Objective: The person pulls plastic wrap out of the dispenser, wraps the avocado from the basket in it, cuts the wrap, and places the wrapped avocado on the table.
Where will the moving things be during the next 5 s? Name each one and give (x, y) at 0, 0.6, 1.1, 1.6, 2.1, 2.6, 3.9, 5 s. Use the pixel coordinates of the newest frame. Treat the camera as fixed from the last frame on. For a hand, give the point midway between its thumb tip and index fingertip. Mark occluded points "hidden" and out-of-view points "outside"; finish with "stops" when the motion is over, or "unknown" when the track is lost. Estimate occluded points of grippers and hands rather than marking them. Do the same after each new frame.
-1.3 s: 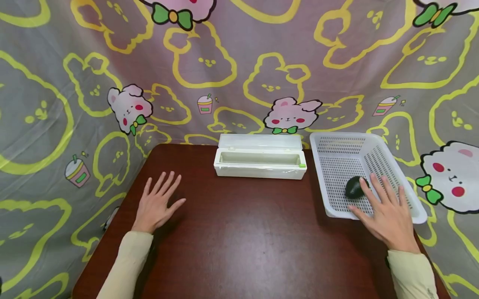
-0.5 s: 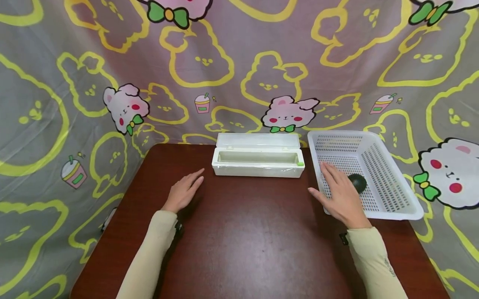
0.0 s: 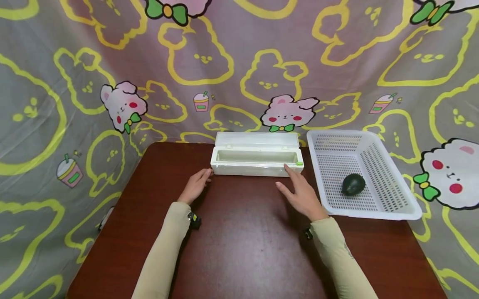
left hand: (211, 170) (220, 169) (221, 168) (221, 168) (220, 166) (220, 164) (220, 158) (219, 152)
right hand: (281, 174) (292, 171) (292, 169) (290, 169) (291, 166) (291, 164) (291, 160) (293, 154)

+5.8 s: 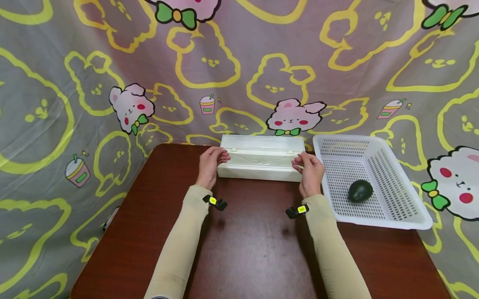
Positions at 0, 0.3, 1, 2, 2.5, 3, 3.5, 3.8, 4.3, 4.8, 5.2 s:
clear plastic wrap: (263, 159) (263, 158) (263, 168) (260, 186) (260, 188) (260, 188) (261, 187) (261, 187) (261, 184) (261, 182) (262, 179)
left hand: (224, 149) (222, 147) (218, 160) (218, 196) (218, 205) (216, 183) (224, 172) (227, 171) (225, 170) (224, 167) (223, 165)
right hand: (301, 153) (302, 151) (306, 165) (298, 200) (299, 202) (303, 188) (297, 175) (293, 174) (295, 169) (297, 166) (298, 165)

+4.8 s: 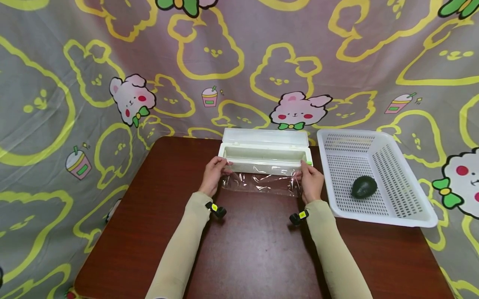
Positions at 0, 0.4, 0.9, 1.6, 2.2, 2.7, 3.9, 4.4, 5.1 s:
clear plastic wrap: (263, 177) (264, 174) (263, 172) (264, 164) (264, 161) (264, 158) (265, 176) (262, 197) (263, 202)
left hand: (226, 161) (225, 159) (225, 157) (227, 149) (226, 145) (226, 140) (220, 156) (220, 186) (221, 205)
right hand: (301, 161) (302, 161) (302, 161) (302, 154) (302, 151) (303, 147) (309, 162) (303, 187) (303, 204)

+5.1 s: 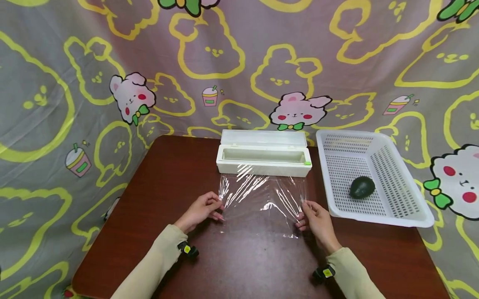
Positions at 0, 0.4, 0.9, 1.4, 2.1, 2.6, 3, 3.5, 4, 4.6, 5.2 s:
clear plastic wrap: (262, 201) (263, 201) (262, 200) (262, 197) (262, 191) (261, 190) (262, 185) (262, 175) (264, 167) stops
left hand: (221, 204) (222, 208) (219, 180) (229, 170) (229, 161) (229, 160) (229, 157) (230, 148) (230, 139) (229, 135) (229, 141)
right hand: (302, 203) (304, 204) (307, 183) (300, 174) (300, 162) (302, 161) (300, 162) (300, 155) (303, 147) (305, 142) (305, 148)

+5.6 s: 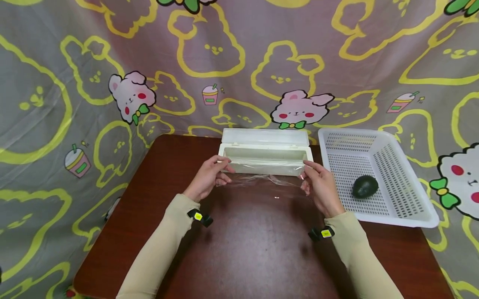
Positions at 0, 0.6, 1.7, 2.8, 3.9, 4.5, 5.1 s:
clear plastic wrap: (266, 180) (263, 209) (265, 212) (263, 203) (262, 195) (262, 182) (265, 170)
left hand: (229, 162) (226, 191) (223, 200) (231, 166) (229, 158) (230, 145) (229, 134)
right hand: (304, 163) (301, 189) (301, 199) (297, 168) (302, 160) (302, 150) (307, 140)

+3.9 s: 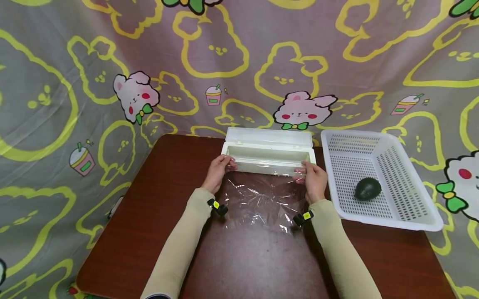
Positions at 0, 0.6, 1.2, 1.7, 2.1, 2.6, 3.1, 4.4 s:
clear plastic wrap: (264, 196) (265, 182) (267, 170) (268, 173) (268, 192) (267, 217) (264, 229) (262, 226)
left hand: (232, 159) (233, 146) (232, 135) (230, 149) (229, 176) (226, 200) (222, 222) (223, 167)
right hand: (304, 161) (305, 152) (310, 141) (310, 153) (308, 174) (304, 199) (300, 223) (302, 215)

